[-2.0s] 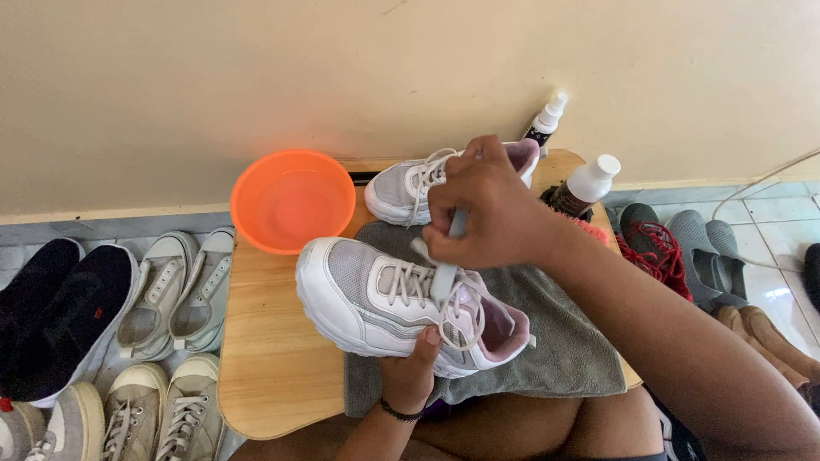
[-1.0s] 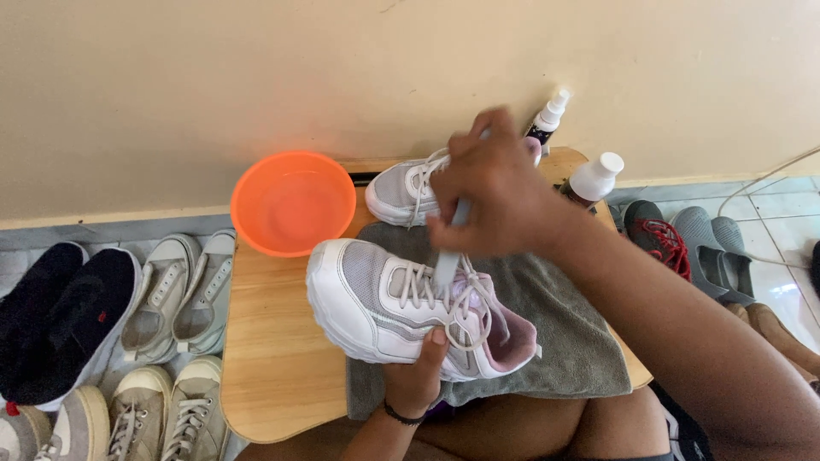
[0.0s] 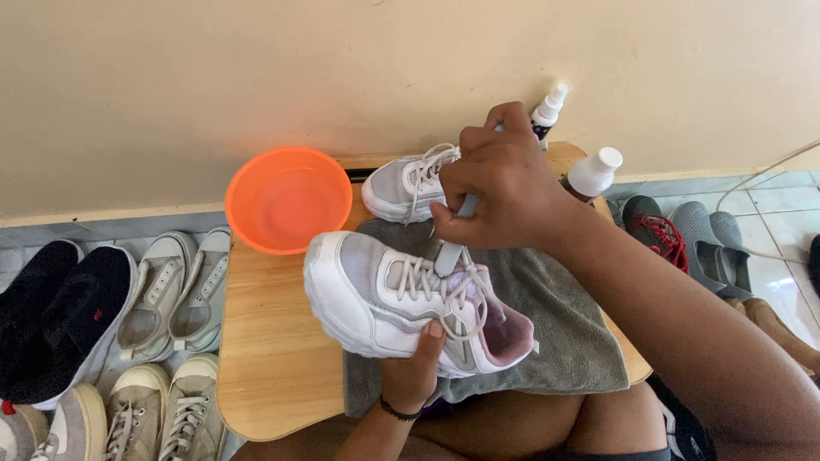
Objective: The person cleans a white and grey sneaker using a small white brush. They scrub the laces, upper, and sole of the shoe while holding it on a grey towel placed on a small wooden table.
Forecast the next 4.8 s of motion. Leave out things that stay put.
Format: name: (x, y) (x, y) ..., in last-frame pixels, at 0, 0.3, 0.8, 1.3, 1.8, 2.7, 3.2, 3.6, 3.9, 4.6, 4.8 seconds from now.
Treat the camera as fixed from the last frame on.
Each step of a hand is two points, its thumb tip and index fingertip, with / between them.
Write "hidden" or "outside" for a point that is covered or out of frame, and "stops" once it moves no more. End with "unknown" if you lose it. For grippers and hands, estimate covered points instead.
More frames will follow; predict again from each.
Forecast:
white and grey sneaker: (413, 305) (414, 304) (420, 305) (416, 306) (407, 285) (433, 314) (439, 311) (437, 315) stops
small white brush: (459, 230) (468, 262) (481, 246) (463, 238) (498, 287) (521, 309) (505, 289) (502, 291) (497, 291) (487, 315) (491, 313)
left hand: (434, 328)/(424, 294) (445, 339)/(440, 314) (444, 329)/(431, 288) (440, 328)/(431, 295) (429, 318)/(410, 274) (476, 313)/(410, 269) (463, 300)/(418, 277) (456, 304)/(418, 277) (462, 308)/(422, 280) stops
right hand: (445, 201)/(471, 213) (446, 230)/(478, 248) (465, 220)/(489, 240) (452, 210)/(473, 222) (476, 309)/(491, 278) (510, 330)/(512, 309) (524, 306)/(509, 281) (516, 304)/(508, 291) (511, 302)/(502, 289) (496, 324)/(491, 316) (503, 323)/(499, 317)

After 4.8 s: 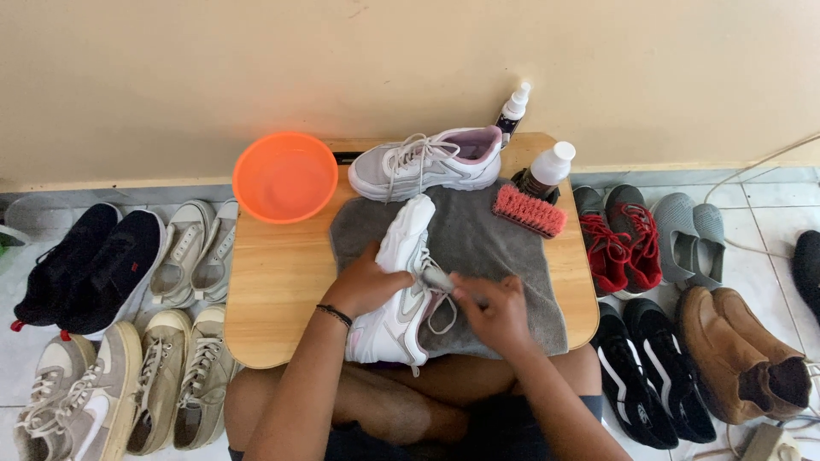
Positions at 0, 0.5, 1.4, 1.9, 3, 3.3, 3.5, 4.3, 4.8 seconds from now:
white and grey sneaker: (397, 287) (397, 287) (399, 286) (399, 286) (399, 286) (398, 287) (399, 287) (399, 299) (407, 307)
small white brush: (447, 284) (464, 269) (460, 274) (451, 275) (460, 271) (462, 268) (454, 272) (480, 262) (485, 262)
left hand: (416, 278)/(392, 259) (414, 280)/(391, 262) (416, 282)/(391, 262) (416, 279)/(390, 261) (418, 281)/(389, 260) (417, 281)/(390, 260) (418, 282)/(390, 261) (386, 270)/(399, 266) (369, 274)/(397, 259)
right hand: (456, 293)/(454, 288) (467, 275)/(472, 270) (464, 281)/(468, 273) (456, 282)/(461, 275) (464, 279)/(469, 274) (467, 275)/(471, 270) (459, 278)/(464, 273) (482, 268)/(484, 266) (483, 267)/(487, 265)

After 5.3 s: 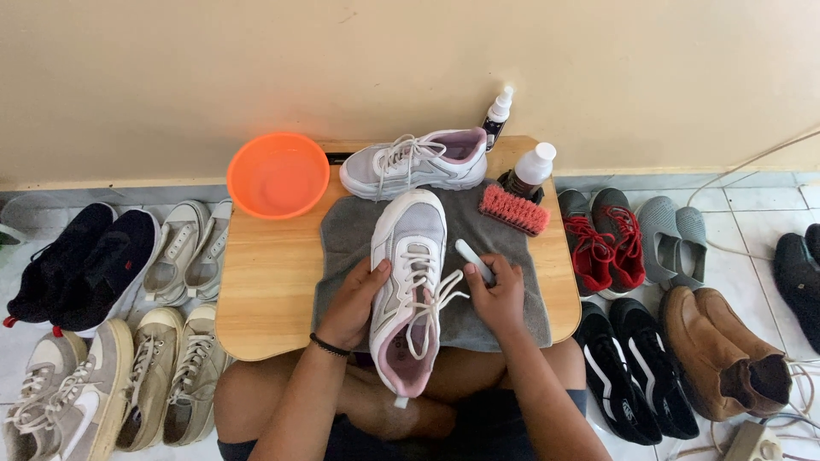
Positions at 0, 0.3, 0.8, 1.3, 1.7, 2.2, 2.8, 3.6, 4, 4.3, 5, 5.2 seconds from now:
white and grey sneaker: (409, 292) (408, 298) (376, 273) (402, 262) (431, 277) (431, 333) (386, 287) (381, 277) (384, 280) stops
small white brush: (473, 260) (474, 257) (477, 252) (499, 265) (540, 238) (477, 216) (473, 256) (433, 304) (442, 295) (443, 291) (464, 279) (457, 288)
left hand: (383, 258)/(399, 259) (384, 261)/(396, 259) (351, 289)/(343, 270) (356, 302)/(340, 255) (357, 297)/(390, 286) (403, 322)/(435, 317) (383, 301)/(388, 278) (386, 285)/(380, 277) (390, 287)/(380, 275) (398, 288)/(382, 275) stops
right hand: (469, 263)/(475, 267) (473, 263)/(476, 262) (472, 264)/(480, 250) (511, 274)/(486, 265) (538, 250)/(523, 245) (486, 226)/(462, 223) (472, 271)/(473, 256) (417, 305)/(440, 299) (432, 295)/(448, 290) (430, 290)/(446, 287) (451, 277)/(472, 275) (453, 284)/(460, 290)

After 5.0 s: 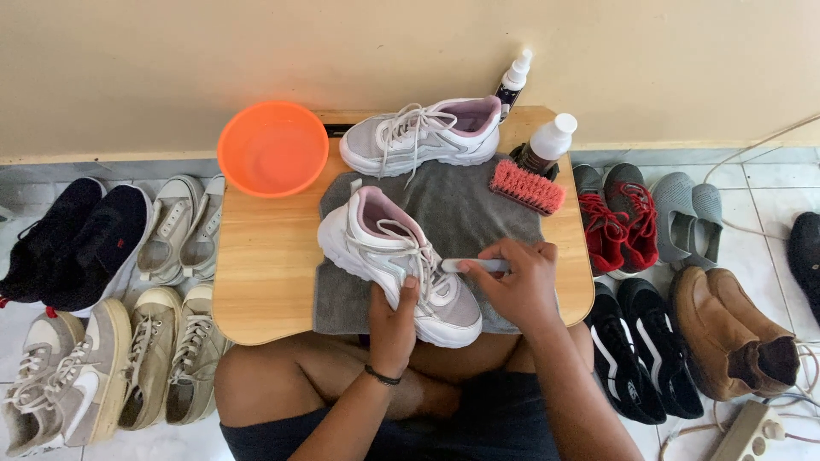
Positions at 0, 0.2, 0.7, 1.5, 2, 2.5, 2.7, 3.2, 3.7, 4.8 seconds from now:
white and grey sneaker: (398, 266) (393, 263) (396, 269) (410, 258) stops
small white brush: (474, 265) (466, 274) (471, 285) (503, 247) (493, 255) (473, 279) (452, 290) (450, 272) (432, 287) (433, 281)
left hand: (412, 272)/(389, 258) (409, 272)/(387, 259) (421, 316)/(399, 277) (405, 257)/(409, 244) (418, 240)/(402, 224) (413, 256)/(407, 215) (411, 248)/(409, 214) (408, 248)/(412, 215) (408, 248)/(421, 224) (407, 244)/(417, 227)
right hand: (461, 262)/(483, 260) (463, 270)/(470, 276) (441, 325)/(473, 285) (470, 261)/(497, 242) (502, 265)/(493, 250) (469, 300)/(477, 269) (454, 311)/(454, 282) (451, 292)/(448, 261) (442, 312)/(430, 286) (445, 304)/(435, 276)

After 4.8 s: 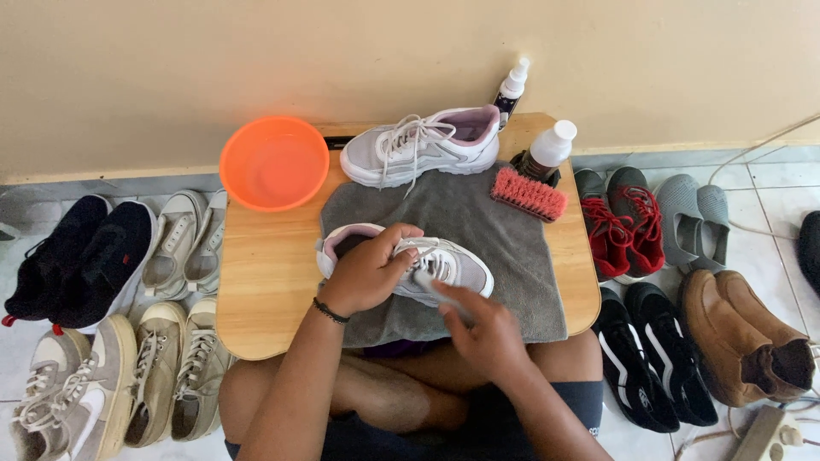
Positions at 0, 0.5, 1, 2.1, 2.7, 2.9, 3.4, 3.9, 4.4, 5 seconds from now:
small white brush: (436, 291) (462, 277) (451, 285) (450, 283) (445, 283) (454, 276) (457, 270) (433, 285) (460, 257) (451, 271)
left hand: (408, 254)/(418, 237) (408, 259)/(422, 237) (407, 259)/(422, 235) (409, 258)/(423, 235) (409, 255)/(422, 233) (409, 254)/(424, 233) (409, 251)/(422, 230) (410, 248)/(422, 230) (404, 238)/(420, 229) (399, 236)/(404, 215)
right hand: (447, 313)/(437, 285) (471, 298)/(461, 277) (458, 305)/(447, 284) (454, 297)/(446, 279) (452, 295)/(440, 278) (460, 291)/(449, 274) (463, 284)/(455, 265) (444, 300)/(434, 286) (467, 273)/(458, 257) (460, 288)/(452, 272)

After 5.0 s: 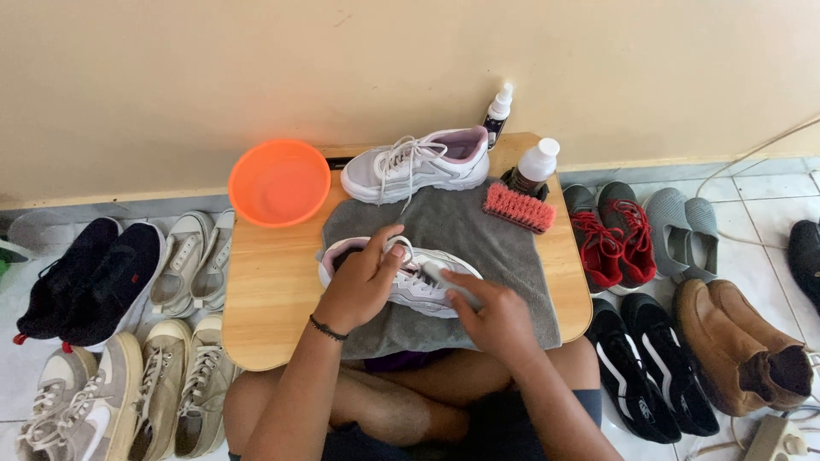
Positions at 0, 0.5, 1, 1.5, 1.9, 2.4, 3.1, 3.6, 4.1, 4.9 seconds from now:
small white brush: (447, 280) (447, 285) (442, 279) (438, 279) (432, 287) (434, 288) (450, 268) (434, 276) (449, 262) (441, 285)
left hand: (396, 247)/(402, 227) (333, 303)/(317, 287) (246, 346)/(264, 353) (214, 361)/(221, 368) (328, 276)/(326, 270) (394, 253)/(394, 236) stops
right hand: (456, 297)/(449, 281) (453, 305)/(444, 278) (446, 299)/(440, 273) (446, 294)/(437, 273) (436, 301)/(427, 280) (438, 301)/(429, 283) (458, 284)/(448, 265) (444, 290)/(429, 271) (460, 278)/(450, 263) (450, 302)/(439, 286)

